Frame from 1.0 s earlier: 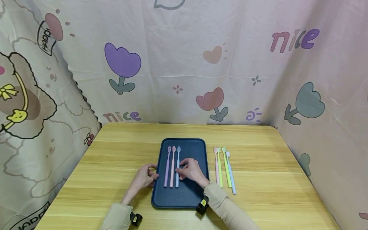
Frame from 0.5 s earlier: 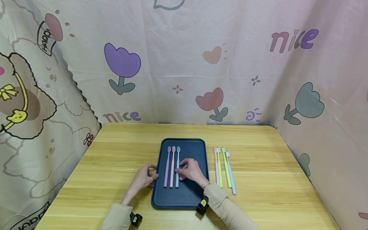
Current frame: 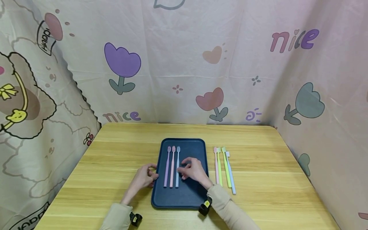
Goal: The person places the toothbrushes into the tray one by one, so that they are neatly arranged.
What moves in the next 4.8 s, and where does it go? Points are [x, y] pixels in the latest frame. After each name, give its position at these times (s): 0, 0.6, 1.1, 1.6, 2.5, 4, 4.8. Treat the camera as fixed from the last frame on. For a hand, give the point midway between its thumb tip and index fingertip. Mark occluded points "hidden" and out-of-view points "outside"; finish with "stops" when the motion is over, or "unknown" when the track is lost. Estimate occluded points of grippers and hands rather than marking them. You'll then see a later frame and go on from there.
right hand: [176, 168] [188, 167] [210, 166] [227, 166] [229, 168] stops

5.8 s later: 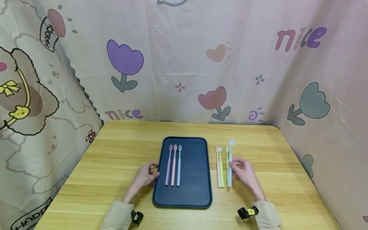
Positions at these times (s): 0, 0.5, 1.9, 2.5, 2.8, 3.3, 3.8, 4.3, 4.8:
light blue toothbrush: [231, 164] [221, 162] [196, 163] [190, 165] [188, 165] [187, 166] stops
right hand: [227, 164] [217, 161] [191, 165] [185, 166] [184, 166] stops

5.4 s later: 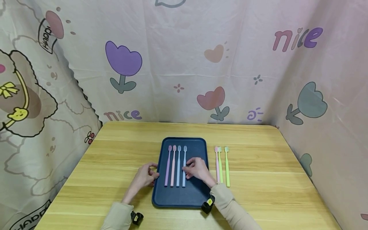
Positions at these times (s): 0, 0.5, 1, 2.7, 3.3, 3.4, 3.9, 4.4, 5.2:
right hand: [181, 168] [180, 168] [179, 169] [219, 164] [225, 167] stops

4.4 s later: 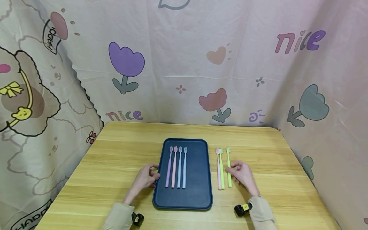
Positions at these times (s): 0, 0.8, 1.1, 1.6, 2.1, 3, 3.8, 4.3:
lime green toothbrush: [229, 167] [230, 168] [230, 168] [231, 167] [230, 166] [223, 164] [214, 166] [207, 165]
right hand: [225, 170] [227, 171] [227, 170] [227, 169] [227, 166] [219, 167] [209, 167] [202, 167]

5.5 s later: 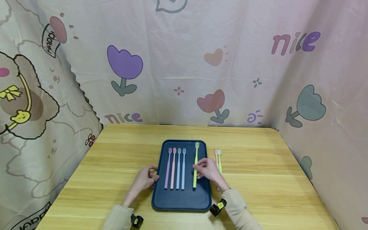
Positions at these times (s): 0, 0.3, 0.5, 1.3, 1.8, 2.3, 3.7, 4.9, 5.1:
lime green toothbrush: [195, 165] [194, 165] [193, 166] [191, 167] stops

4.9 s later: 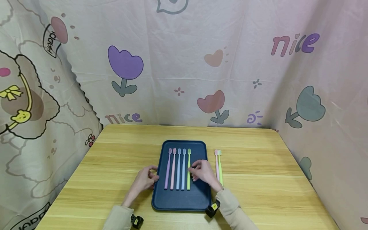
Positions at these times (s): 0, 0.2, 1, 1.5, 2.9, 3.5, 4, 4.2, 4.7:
right hand: [187, 170] [194, 167] [220, 168] [219, 170] [221, 171] [221, 170] [221, 169] [221, 168] [216, 168]

